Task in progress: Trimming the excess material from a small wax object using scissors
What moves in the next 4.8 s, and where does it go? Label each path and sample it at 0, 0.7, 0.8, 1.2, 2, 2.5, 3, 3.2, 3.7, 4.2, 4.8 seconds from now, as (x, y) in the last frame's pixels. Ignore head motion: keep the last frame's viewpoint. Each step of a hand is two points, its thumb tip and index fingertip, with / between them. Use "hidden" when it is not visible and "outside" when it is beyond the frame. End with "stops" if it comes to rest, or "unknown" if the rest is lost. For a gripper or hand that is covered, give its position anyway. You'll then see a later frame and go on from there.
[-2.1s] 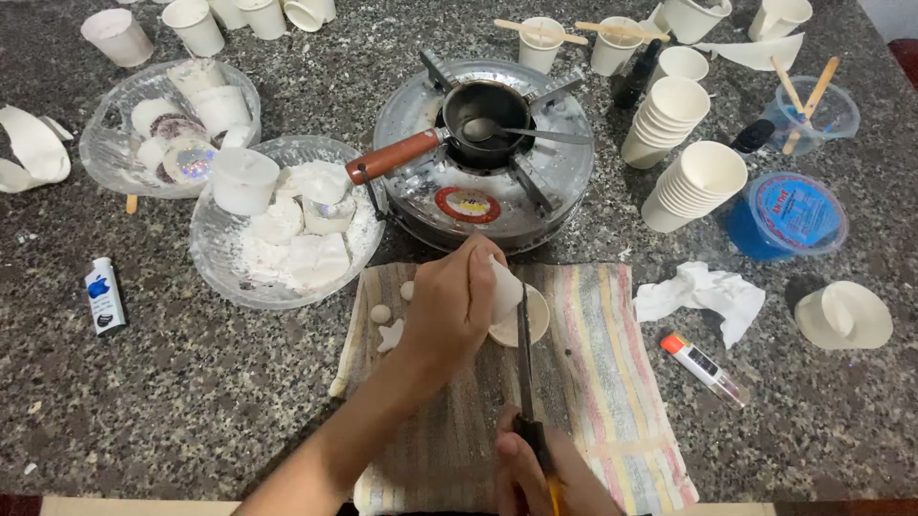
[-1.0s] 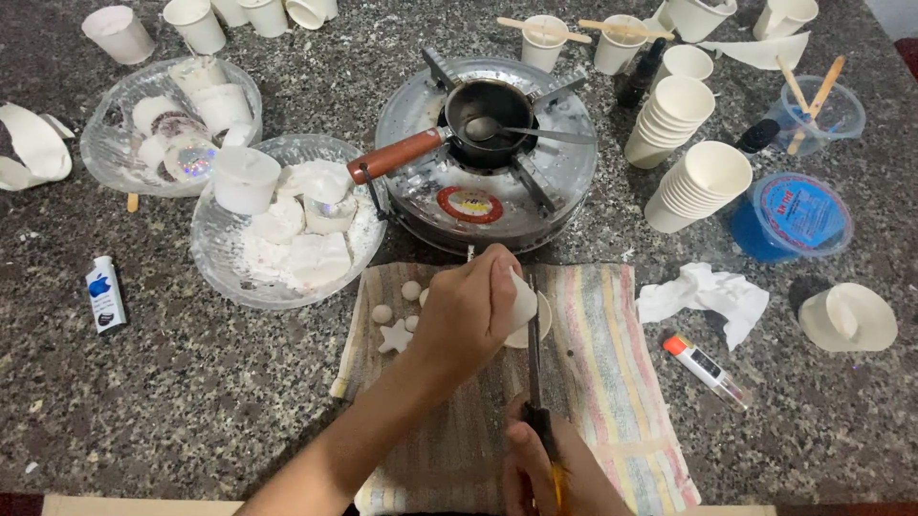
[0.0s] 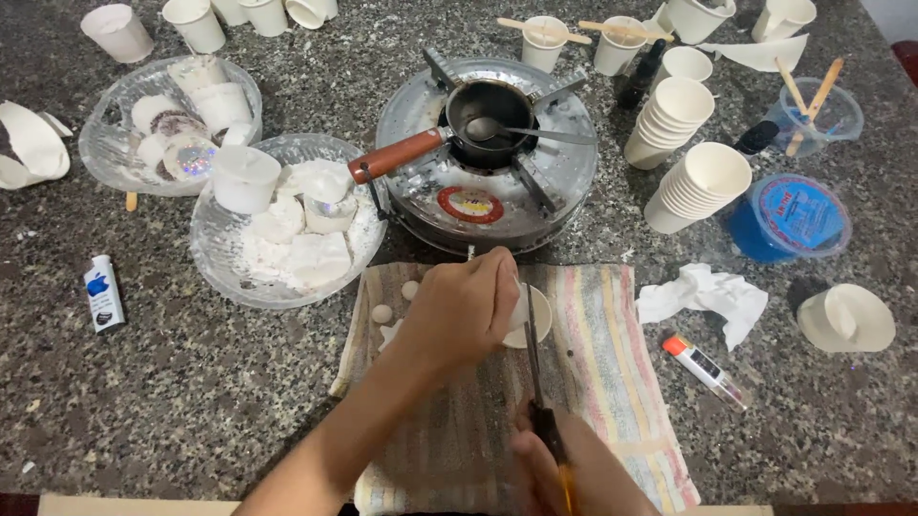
small white wax block: (516, 305) (518, 313) (517, 313) (518, 314) (517, 318) (515, 319) (513, 322) stops
left hand: (511, 270)/(503, 291) (519, 268)/(506, 297) (516, 269)/(500, 296) (516, 264)/(492, 304) (524, 266)/(487, 318) (524, 267)/(486, 319) (525, 265)/(477, 315) (526, 265)/(474, 320) (525, 263)/(468, 312) (524, 264)/(480, 315) (518, 258)/(463, 307)
right hand: (519, 438)/(524, 456) (519, 440)/(536, 480) (511, 435)/(534, 472) (520, 444)/(535, 455) (518, 431)/(539, 452) (515, 431)/(536, 460) (523, 428)/(535, 454) (542, 408)/(542, 422) (543, 454)/(542, 446) (523, 426)/(530, 453) (547, 443)/(539, 450)

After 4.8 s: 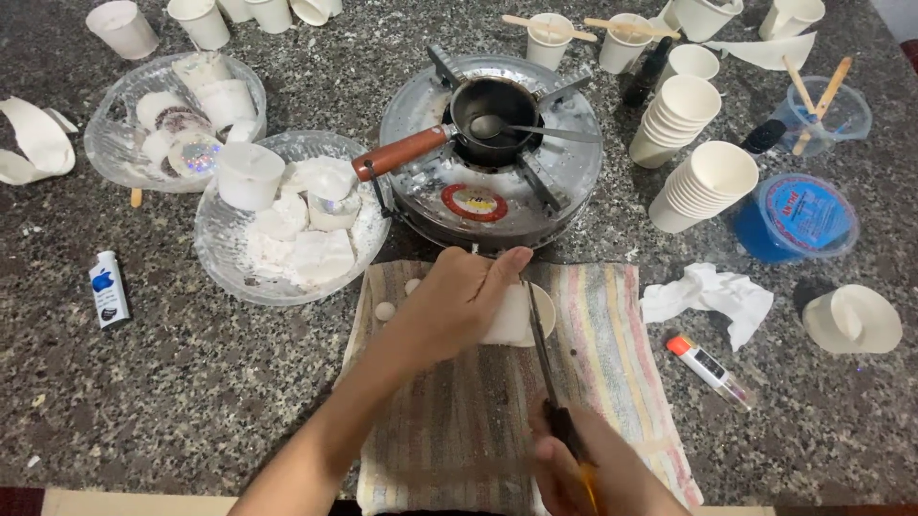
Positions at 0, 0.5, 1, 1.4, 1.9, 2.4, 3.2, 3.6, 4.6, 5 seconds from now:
small white wax block: (511, 317) (511, 317) (509, 319) (508, 315) (509, 314) (511, 313) (513, 297) (513, 296) (512, 296) (520, 304)
left hand: (523, 257)/(468, 305) (527, 257)/(473, 302) (527, 259)/(473, 304) (521, 259)/(486, 307) (522, 255)/(480, 317) (517, 252)/(494, 316) (511, 245)/(471, 290) (516, 251)/(495, 300) (502, 232)/(491, 303) (520, 245)/(506, 311)
right hand: (551, 442)/(543, 449) (546, 438)/(539, 443) (541, 430)/(548, 443) (537, 440)/(553, 455) (533, 442)/(542, 451) (527, 456)/(540, 454) (541, 426)/(531, 445) (539, 465)/(525, 454) (500, 438)/(531, 433) (510, 433)/(544, 423)

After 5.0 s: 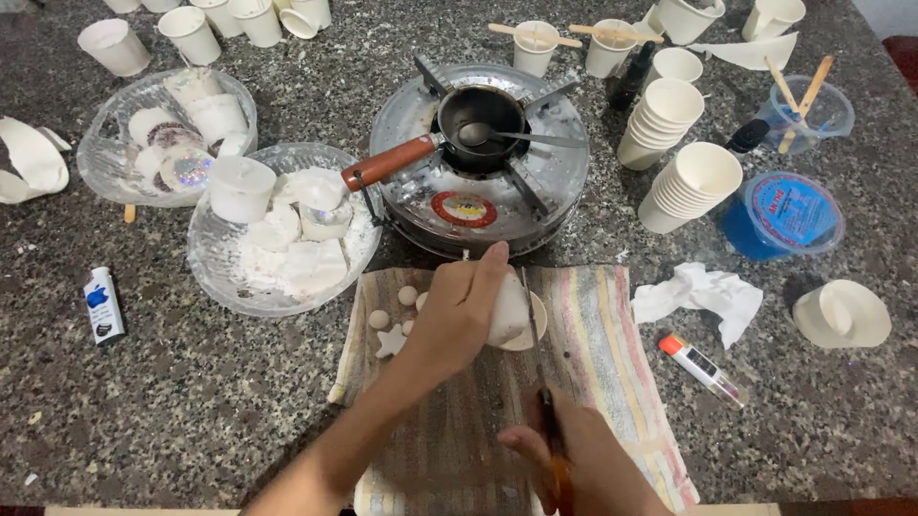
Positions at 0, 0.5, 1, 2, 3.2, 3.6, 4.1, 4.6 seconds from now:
small white wax block: (506, 307) (485, 272) (502, 279) (507, 296) (498, 301) stops
scissors with black and orange handles: (545, 393) (544, 406) (549, 408) (551, 401) (544, 414) (542, 414) stops
left hand: (505, 249)/(493, 314) (508, 260)/(503, 276) (529, 317)/(520, 252) (502, 272)/(530, 280) (484, 282)/(539, 253) (488, 285)/(540, 241) (491, 283)/(545, 243) (495, 285)/(545, 232)
right hand: (503, 436)/(538, 424) (529, 447)/(514, 465) (531, 450)/(501, 410) (505, 476)/(533, 437) (509, 455)/(541, 452) (494, 470)/(540, 450) (501, 445)/(536, 458) (510, 476)/(523, 463)

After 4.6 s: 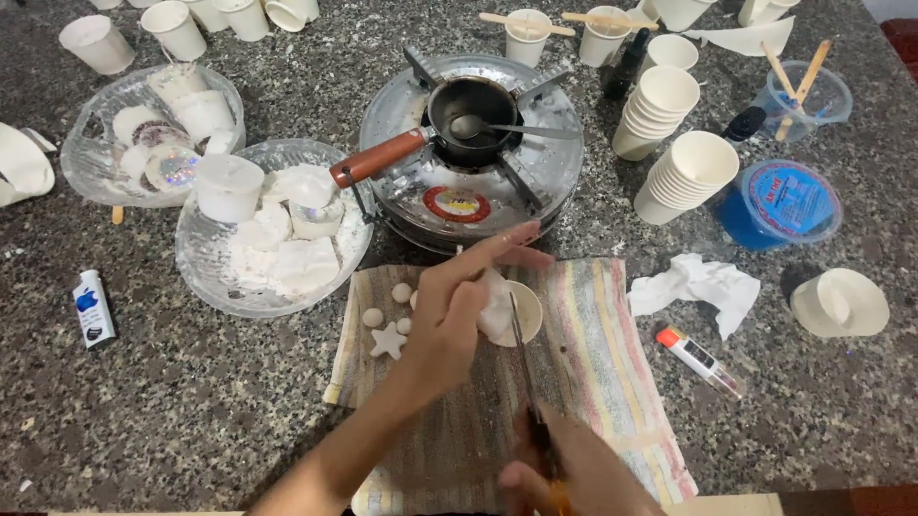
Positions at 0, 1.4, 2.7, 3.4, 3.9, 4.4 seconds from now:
small white wax block: (493, 304) (494, 305) (496, 296) (496, 268) (501, 260) (498, 292)
scissors with black and orange handles: (532, 410) (532, 408) (538, 409) (547, 407) (554, 408) (549, 402)
left hand: (488, 281)/(538, 225) (486, 283)/(508, 200) (487, 275)/(529, 215) (521, 290)/(480, 234) (505, 262)/(520, 210) (483, 255)/(501, 285)
right hand: (508, 472)/(521, 458) (502, 451)/(527, 449) (513, 426)/(513, 454) (538, 450)/(519, 456) (536, 449)/(531, 456) (507, 463)/(540, 434)

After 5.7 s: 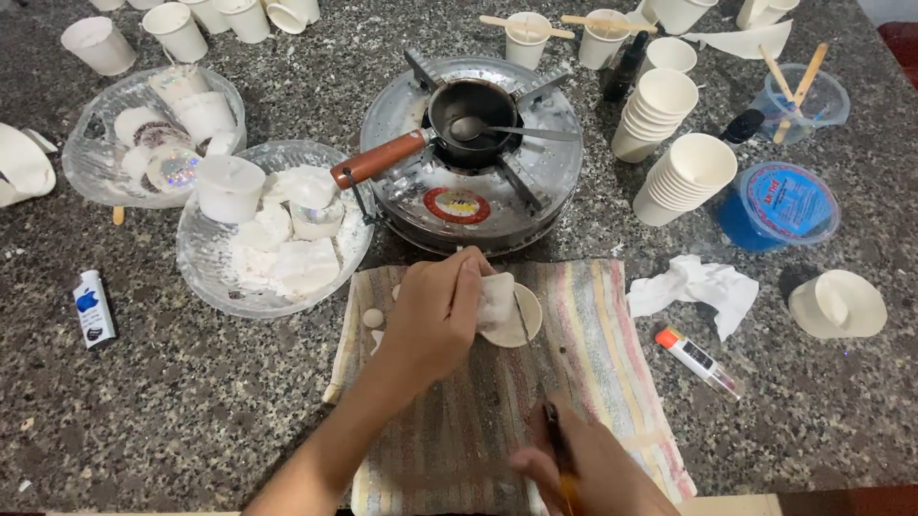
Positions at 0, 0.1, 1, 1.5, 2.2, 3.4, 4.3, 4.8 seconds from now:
small white wax block: (495, 300) (497, 301) (499, 304) (482, 284) (505, 277) (505, 295) (502, 299) (496, 300)
left hand: (477, 262)/(487, 301) (478, 265)/(493, 296) (487, 263)/(486, 306) (524, 307)/(518, 294) (516, 306)/(522, 258) (507, 309)/(513, 276) (502, 312)/(503, 287) (490, 310)/(499, 281)
right hand: (512, 454)/(548, 449) (509, 467)/(545, 443) (508, 436)/(545, 441) (528, 461)/(537, 461) (534, 454)/(532, 442) (524, 415)/(509, 444) (525, 436)/(527, 448) (528, 423)/(510, 454)

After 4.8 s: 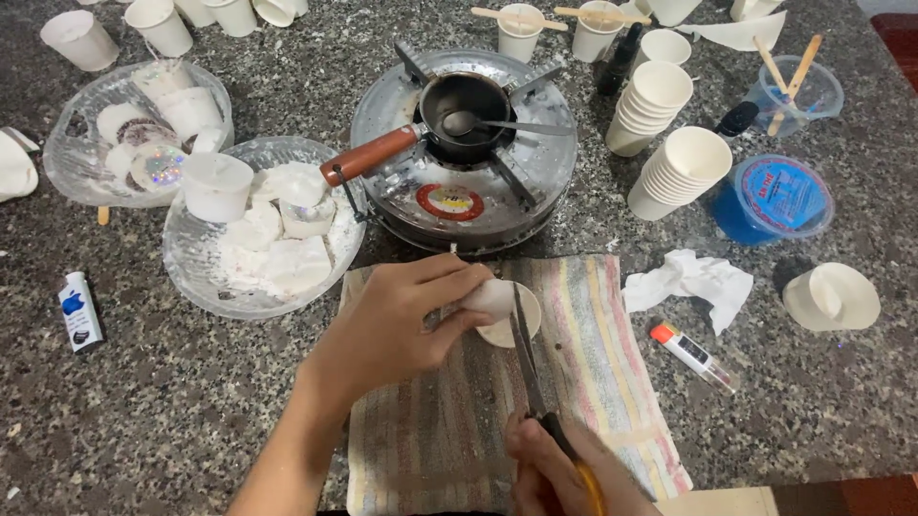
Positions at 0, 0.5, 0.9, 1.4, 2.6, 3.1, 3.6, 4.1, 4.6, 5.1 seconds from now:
scissors with black and orange handles: (538, 409) (542, 409) (543, 407) (547, 413) (563, 411) (568, 402) (578, 408) (576, 404) (577, 406) (550, 401)
left hand: (484, 309)/(492, 280) (495, 314)/(498, 291) (489, 313)/(496, 288) (493, 322)/(500, 297) (493, 320)/(500, 299) (485, 315)/(497, 292) (487, 319)/(502, 301) (487, 318)/(503, 296) (488, 314)/(506, 279) (499, 320)/(496, 281)
right hand: (524, 422)/(506, 454) (528, 431)/(512, 456) (529, 422)/(517, 455) (538, 450)/(528, 463) (575, 440)/(550, 436) (560, 424)/(571, 475) (587, 468)/(562, 442) (569, 443)/(587, 475) (588, 428)/(554, 458) (564, 430)/(537, 426)

